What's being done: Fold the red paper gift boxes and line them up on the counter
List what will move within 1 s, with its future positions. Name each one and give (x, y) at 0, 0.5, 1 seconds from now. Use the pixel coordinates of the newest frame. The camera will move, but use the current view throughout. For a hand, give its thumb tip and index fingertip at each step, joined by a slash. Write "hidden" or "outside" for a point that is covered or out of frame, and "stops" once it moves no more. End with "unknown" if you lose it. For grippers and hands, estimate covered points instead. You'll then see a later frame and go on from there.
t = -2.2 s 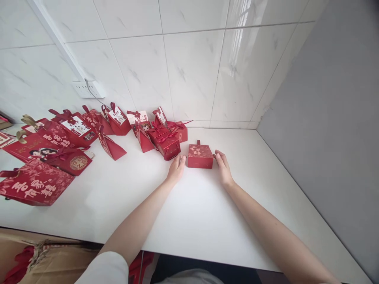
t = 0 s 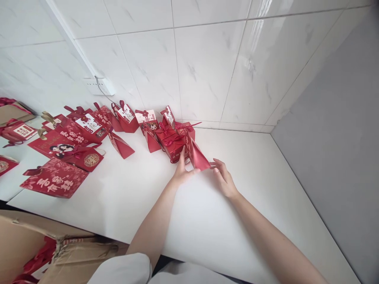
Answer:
red patterned paper gift box: (197, 155) (198, 154) (209, 167)
left hand: (197, 168)/(186, 147) (183, 158)/(184, 153) (198, 175)/(192, 155)

